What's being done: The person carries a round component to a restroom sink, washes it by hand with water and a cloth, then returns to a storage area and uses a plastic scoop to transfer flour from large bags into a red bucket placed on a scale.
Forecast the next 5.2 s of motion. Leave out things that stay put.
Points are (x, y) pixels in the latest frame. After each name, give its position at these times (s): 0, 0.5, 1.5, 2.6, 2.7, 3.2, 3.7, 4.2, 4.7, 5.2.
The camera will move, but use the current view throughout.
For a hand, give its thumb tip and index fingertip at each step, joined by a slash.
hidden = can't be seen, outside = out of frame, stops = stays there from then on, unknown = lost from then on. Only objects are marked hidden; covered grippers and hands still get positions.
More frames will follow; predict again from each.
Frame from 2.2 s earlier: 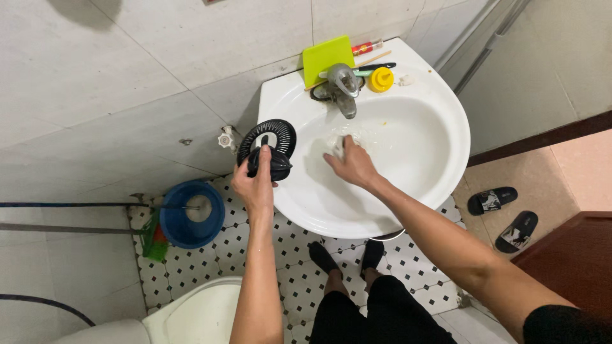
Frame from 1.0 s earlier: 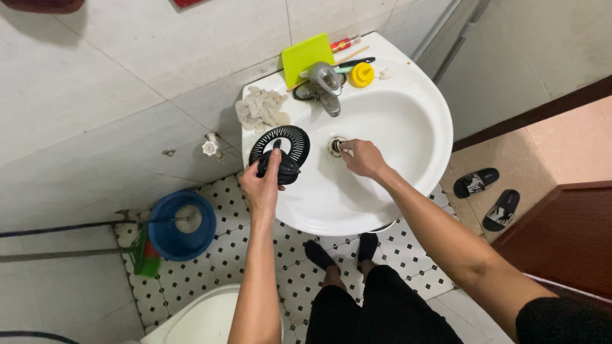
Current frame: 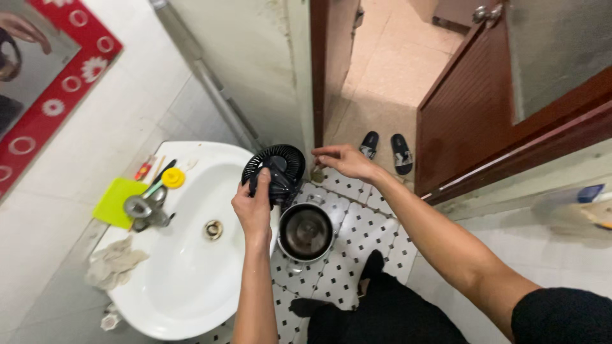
black round juicer strainer with cone: (274, 175) (385, 90) outside outside outside outside outside outside outside outside
left hand: (264, 170)/(270, 177) (367, 75)/(376, 86) outside outside outside outside outside outside outside outside
right hand: (320, 159)/(313, 152) (430, 61)/(416, 63) outside outside outside outside outside outside outside outside

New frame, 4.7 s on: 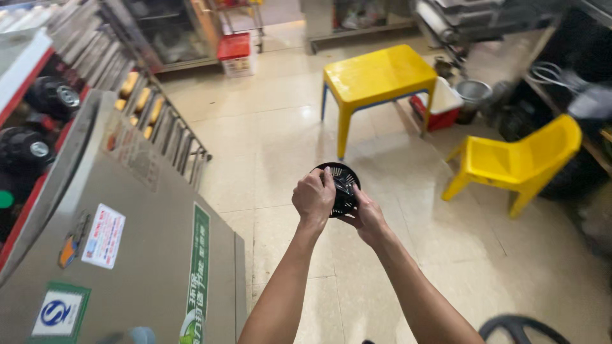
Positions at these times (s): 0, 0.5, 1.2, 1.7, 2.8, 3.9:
black round juicer strainer with cone: (337, 189) (257, 161) outside hidden hidden hidden
left hand: (327, 169)/(325, 178) (234, 149)/(226, 160) outside (32, 25)/(34, 25) (331, 16)/(338, 22) (380, 7)/(385, 11)
right hand: (356, 187)/(343, 187) (275, 136)/(257, 150) outside outside (364, 27)/(368, 38) (435, 20)/(432, 31)

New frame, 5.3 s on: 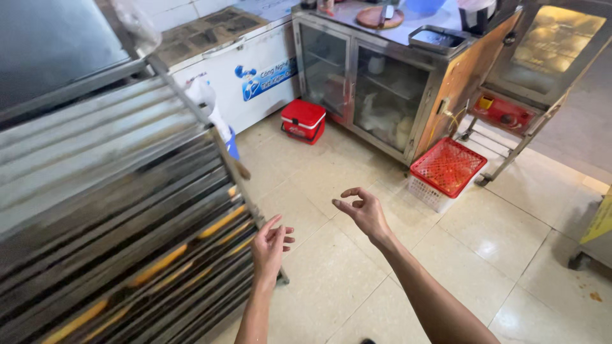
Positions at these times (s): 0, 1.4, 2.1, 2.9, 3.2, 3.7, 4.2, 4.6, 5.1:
left hand: (283, 227)/(283, 215) outside unknown
right hand: (338, 203)/(345, 204) outside unknown

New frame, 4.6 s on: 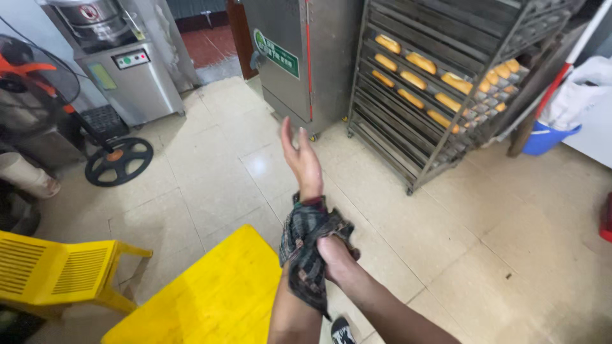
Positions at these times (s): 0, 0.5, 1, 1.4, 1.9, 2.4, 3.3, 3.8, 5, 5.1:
dark checkered towel: (311, 248) (312, 105) (226, 58) (173, 28) (109, 32) (89, 22) hidden hidden hidden hidden
left hand: (302, 125)/(288, 113) (308, 85)/(296, 80) (212, 55)/(198, 52) (176, 30)/(171, 28) (97, 37)/(105, 34) (85, 25)/(88, 29) (130, 20)/(135, 23) outside outside outside
right hand: (323, 218)/(303, 218) (308, 87)/(293, 85) (223, 51)/(213, 54) (164, 29)/(159, 35) (113, 25)/(108, 26) (87, 15)/(87, 16) outside outside outside outside

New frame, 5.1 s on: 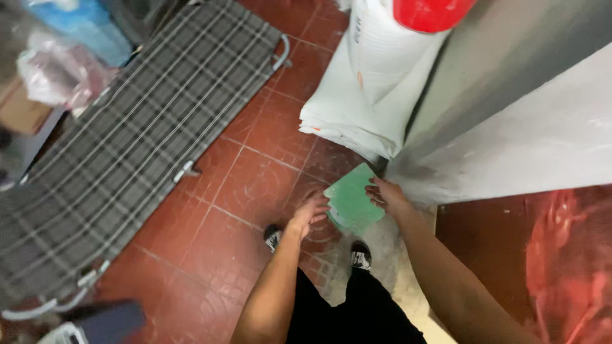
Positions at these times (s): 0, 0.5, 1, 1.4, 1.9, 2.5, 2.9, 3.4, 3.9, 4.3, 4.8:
green weighing scale: (355, 199) (355, 199) (360, 201) (355, 204) (343, 191) (325, 175) stops
red plastic bucket: (430, 12) (430, 12) (430, 12) (430, 12) (430, 12) (430, 12) outside (383, 164) (350, 188) (340, 170) (340, 170)
open white flour sack with orange print: (387, 53) (387, 53) (387, 53) (387, 53) (387, 53) (387, 53) (387, 53) (387, 53) (387, 53) (387, 53) outside
left hand: (320, 194)/(326, 194) (318, 167)/(320, 169) (330, 194)/(329, 183) (335, 184)/(339, 184) (333, 166)/(338, 165) (323, 22)/(335, 28) outside/(274, 4) (275, 60)/(285, 67) (262, 89)/(272, 97) (289, 58)/(297, 66) outside
right hand: (377, 180)/(370, 181) (368, 210)/(363, 211) (364, 228)/(370, 241) (350, 234)/(352, 241) (320, 207)/(322, 211) (402, 5)/(407, 17) outside (330, 172)/(326, 174) (319, 189)/(324, 191) (324, 158)/(326, 163) outside

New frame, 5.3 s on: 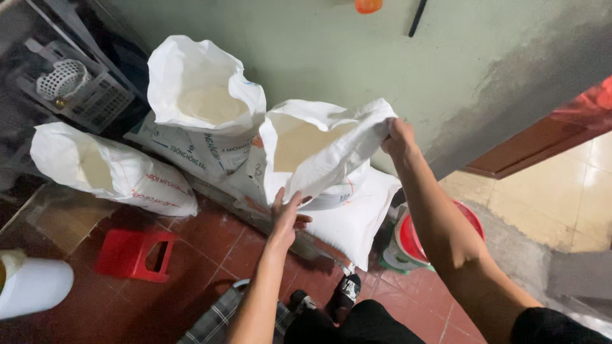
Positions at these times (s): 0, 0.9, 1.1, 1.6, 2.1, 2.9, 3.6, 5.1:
open white flour sack with orange print: (320, 155) (308, 160) (316, 158) (324, 158) (327, 165) (317, 165) (318, 170) (326, 177)
left hand: (298, 198)/(285, 193) (232, 172)/(253, 163) (259, 159)/(272, 161) (259, 135)/(272, 137) (261, 169)/(272, 175) (267, 101)/(276, 111) (317, 179)/(306, 200) (281, 198)/(290, 198)
right hand: (388, 114)/(377, 115) (375, 117)/(365, 125) (375, 116)/(361, 119) (336, 128)/(348, 94) (343, 96)/(346, 101) (370, 136)/(364, 138) (350, 125)/(352, 127) (327, 111)/(330, 106)

